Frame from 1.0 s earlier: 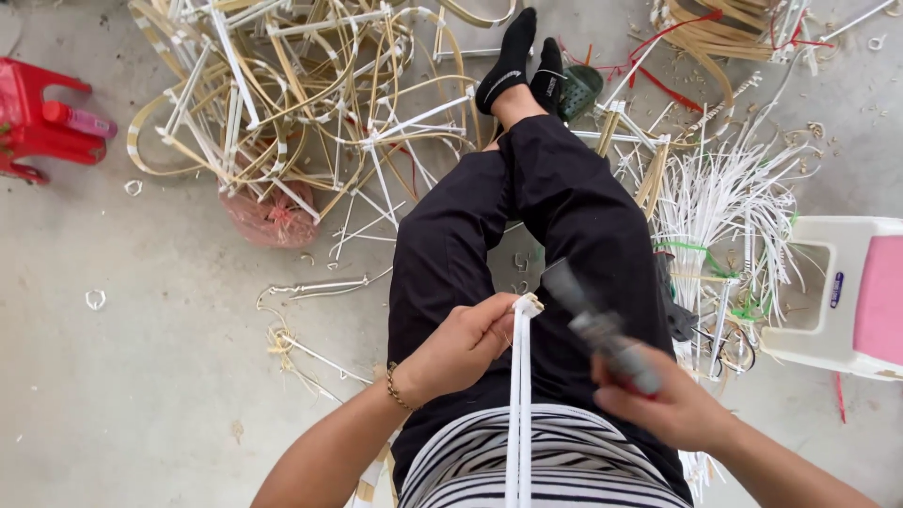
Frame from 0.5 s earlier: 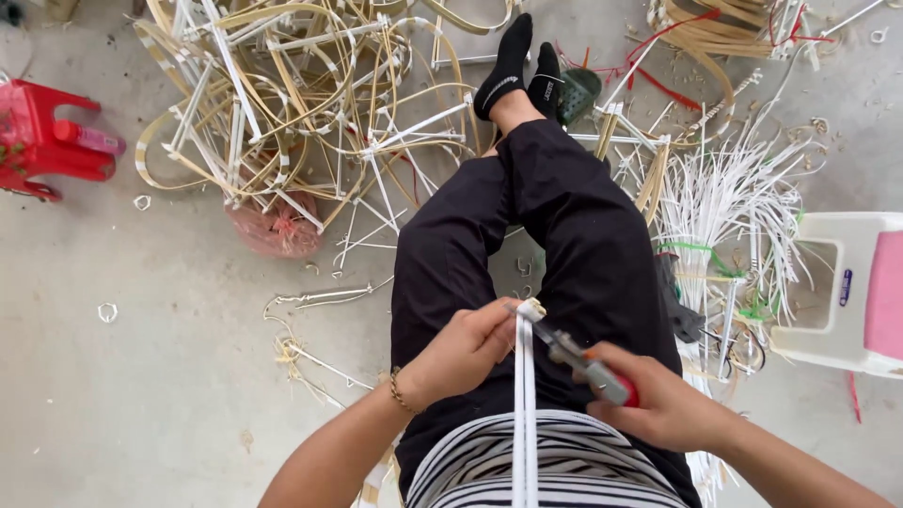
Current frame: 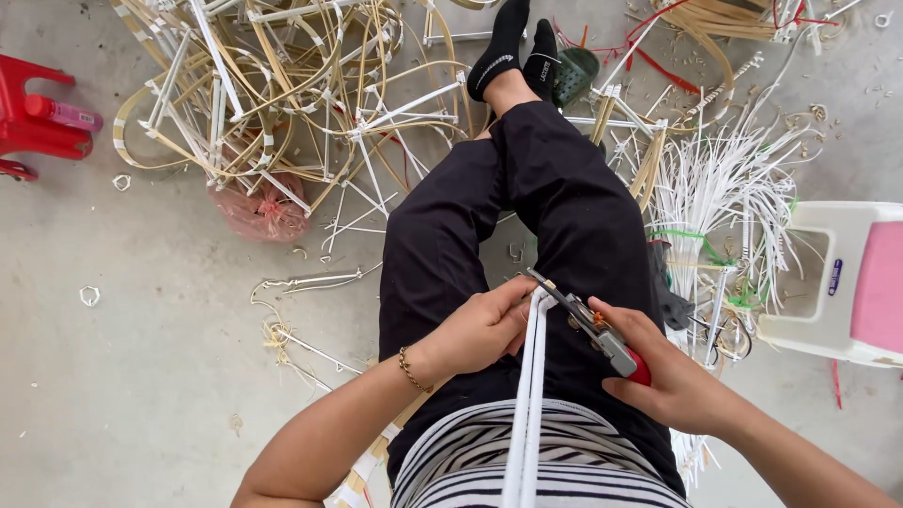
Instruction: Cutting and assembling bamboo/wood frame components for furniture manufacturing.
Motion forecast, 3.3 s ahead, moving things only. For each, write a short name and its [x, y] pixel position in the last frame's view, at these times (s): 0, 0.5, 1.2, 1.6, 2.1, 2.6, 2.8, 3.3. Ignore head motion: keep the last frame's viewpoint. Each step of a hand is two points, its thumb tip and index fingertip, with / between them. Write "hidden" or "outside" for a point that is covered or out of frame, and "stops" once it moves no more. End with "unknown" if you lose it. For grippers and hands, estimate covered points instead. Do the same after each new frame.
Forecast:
red-handled pruning shears: [595, 330] [597, 330] [610, 391] [602, 398] stops
bent bamboo frame with white crossbars: [528, 395] [535, 400] [275, 64] hidden hidden hidden hidden hidden
bent bamboo frame with white crossbars: [631, 144] [631, 144] [631, 144] [631, 144] [641, 134] [608, 215] [530, 253] [621, 261]
left hand: [535, 304]/[551, 301] [547, 303]/[560, 304] [267, 155]/[282, 160] [455, 246]/[430, 208] [457, 248]/[435, 212] [514, 241]/[504, 209] [488, 234]/[508, 228] [483, 284]/[488, 251]
right hand: [607, 387]/[585, 296] [603, 379]/[587, 304] [644, 419]/[620, 353] [659, 238]/[654, 223] [641, 200]/[642, 200] [654, 312]/[654, 305] [604, 353]/[608, 344] [668, 281]/[648, 247]

